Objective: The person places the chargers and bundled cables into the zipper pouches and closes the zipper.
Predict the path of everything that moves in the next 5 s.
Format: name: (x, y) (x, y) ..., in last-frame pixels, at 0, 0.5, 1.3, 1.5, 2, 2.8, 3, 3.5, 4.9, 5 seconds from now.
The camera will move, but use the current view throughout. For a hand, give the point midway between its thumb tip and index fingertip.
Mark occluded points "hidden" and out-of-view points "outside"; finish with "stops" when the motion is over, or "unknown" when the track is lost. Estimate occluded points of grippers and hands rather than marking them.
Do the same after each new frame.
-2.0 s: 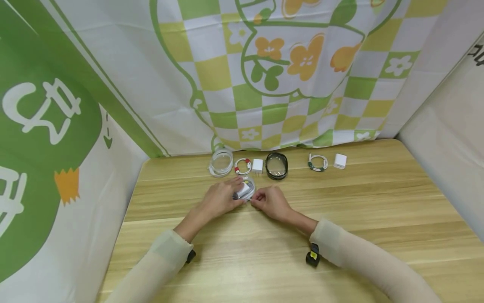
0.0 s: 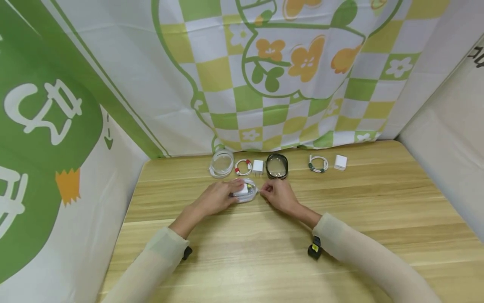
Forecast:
clear zipper pouch with yellow-tied cable and charger: (244, 190) (244, 190) (243, 191) (243, 191) (243, 191) (243, 191) (243, 191) (242, 191) (248, 200) (248, 200)
left hand: (236, 191) (232, 189) (238, 194) (239, 195) (239, 195) (238, 195) (238, 195) (238, 195) (242, 205) (243, 206)
right hand: (254, 192) (251, 198) (247, 204) (246, 205) (243, 207) (250, 201) (251, 198) (249, 192) (254, 201) (255, 201)

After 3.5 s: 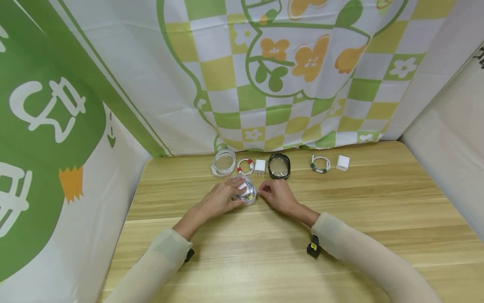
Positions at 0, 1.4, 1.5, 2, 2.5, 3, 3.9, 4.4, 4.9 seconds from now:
clear zipper pouch with yellow-tied cable and charger: (244, 190) (250, 199) (250, 199) (253, 204) (255, 208) stops
left hand: (240, 195) (244, 204) (245, 205) (246, 210) (249, 214) (248, 210) (222, 158) stops
right hand: (251, 192) (256, 201) (257, 201) (260, 188) (253, 173) (244, 167) (239, 167) stops

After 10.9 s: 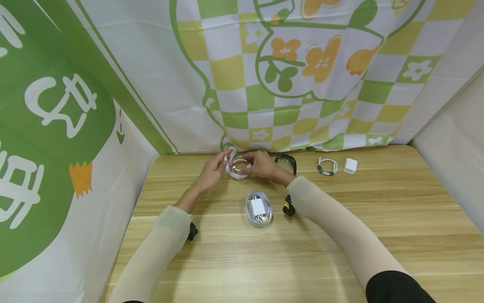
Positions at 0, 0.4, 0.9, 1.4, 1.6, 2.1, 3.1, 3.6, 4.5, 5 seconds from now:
right hand: (234, 164) (233, 166) (235, 166) (236, 166) (237, 166) (236, 167) (247, 165) (256, 165) stops

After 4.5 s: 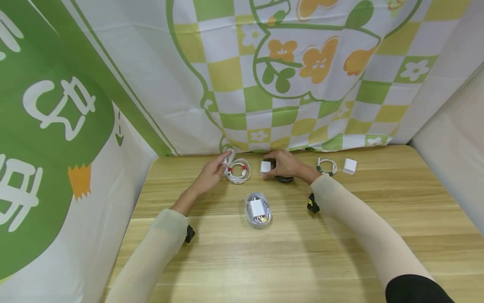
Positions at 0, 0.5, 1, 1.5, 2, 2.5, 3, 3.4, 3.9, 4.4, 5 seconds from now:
white charger with metal prongs: (265, 167) (266, 166) (266, 166) (262, 165) (257, 163) (250, 163) (245, 165) (243, 167) (241, 168) stops
right hand: (257, 167) (256, 168) (256, 167) (252, 166) (247, 165) (240, 165) (236, 167) (233, 168) (231, 169) (232, 166) (235, 168)

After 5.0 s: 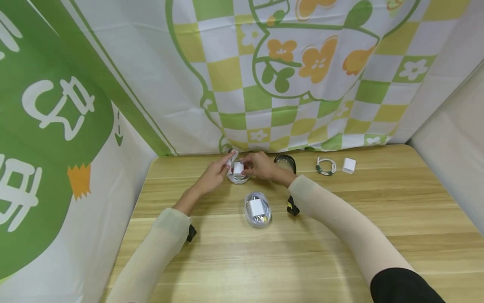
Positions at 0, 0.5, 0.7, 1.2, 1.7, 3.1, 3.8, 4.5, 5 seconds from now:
left hand: (227, 158) (226, 160) (225, 160) (229, 160) (228, 163) (230, 166) (228, 172) stops
right hand: (235, 168) (236, 170) (236, 169) (237, 165) (239, 157) (236, 173) stops

